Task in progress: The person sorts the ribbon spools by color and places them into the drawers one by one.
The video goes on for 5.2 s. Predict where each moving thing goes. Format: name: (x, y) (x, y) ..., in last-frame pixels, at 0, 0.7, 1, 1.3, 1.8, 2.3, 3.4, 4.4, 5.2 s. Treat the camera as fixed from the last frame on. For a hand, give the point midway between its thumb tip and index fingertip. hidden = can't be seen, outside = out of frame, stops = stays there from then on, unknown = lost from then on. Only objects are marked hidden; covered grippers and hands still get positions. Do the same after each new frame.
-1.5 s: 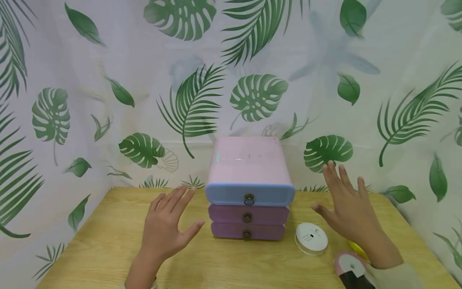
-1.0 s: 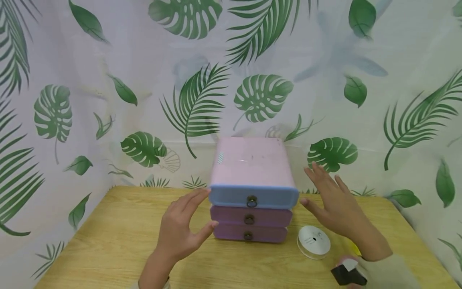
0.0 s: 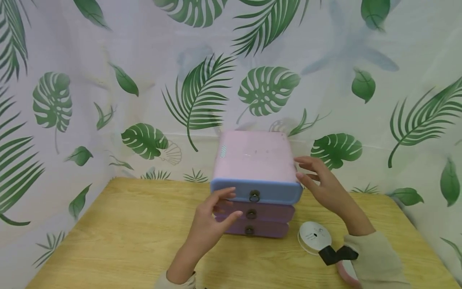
blue plastic drawer: (256, 192) (256, 192) (256, 192) (256, 192) (256, 191) (257, 192) (259, 207) (260, 217) (259, 219)
left hand: (246, 197) (259, 200) (262, 200) (264, 198) (265, 195) (266, 196) (267, 220) (268, 239) (263, 245)

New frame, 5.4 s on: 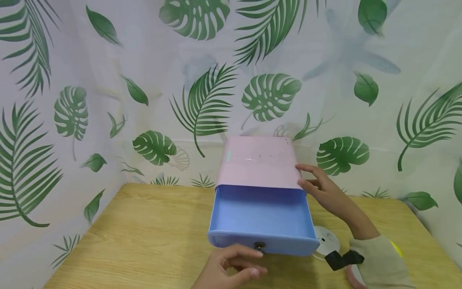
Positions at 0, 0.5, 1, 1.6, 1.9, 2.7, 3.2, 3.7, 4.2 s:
left hand: (265, 251) (259, 255) (255, 247) (229, 184) (225, 169) (228, 160) (231, 163) (231, 167) (233, 169)
right hand: (299, 172) (302, 176) (303, 179) (302, 179) (307, 180) (330, 196) (331, 208) (324, 219) (321, 227)

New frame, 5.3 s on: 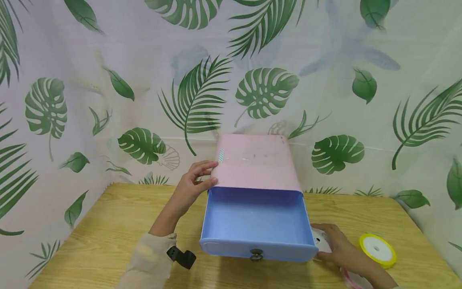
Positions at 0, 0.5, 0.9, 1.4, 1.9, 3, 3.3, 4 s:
white ribbon spool: (320, 241) (324, 235) (332, 225) (339, 213) (338, 200) (290, 211) (286, 215) (273, 229)
right hand: (311, 232) (316, 227) (326, 217) (335, 205) (336, 192) (290, 204) (286, 208) (285, 212)

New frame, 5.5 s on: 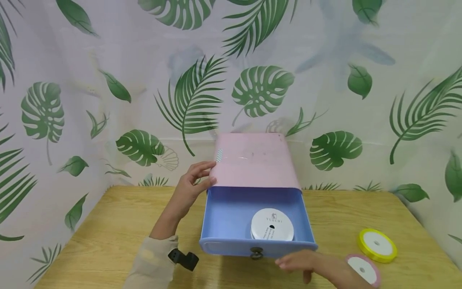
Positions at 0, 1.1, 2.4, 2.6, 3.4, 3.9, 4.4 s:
blue plastic drawer: (257, 224) (257, 224) (257, 224) (257, 224) (258, 218) (257, 213) (256, 208)

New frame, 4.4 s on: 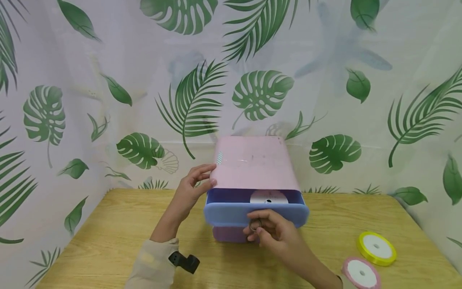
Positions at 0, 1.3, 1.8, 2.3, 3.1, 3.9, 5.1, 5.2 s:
blue plastic drawer: (256, 210) (255, 198) stops
right hand: (256, 217) (255, 198) (256, 198) (256, 200) (267, 218) (260, 221) (255, 217) (255, 218)

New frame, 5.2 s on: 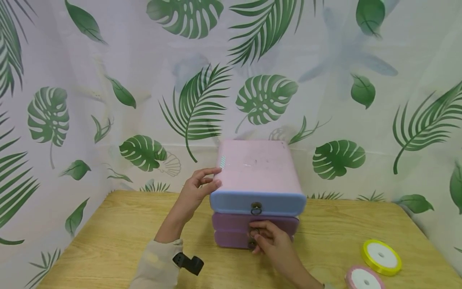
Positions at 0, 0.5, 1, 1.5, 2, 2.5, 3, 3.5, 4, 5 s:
purple plastic drawer: (256, 224) (256, 228) (258, 234) (259, 242) (261, 247) (261, 250) stops
right hand: (257, 223) (258, 229) (260, 240) (262, 252) (264, 264) (264, 272) (269, 280) (283, 276) (311, 280) (364, 261)

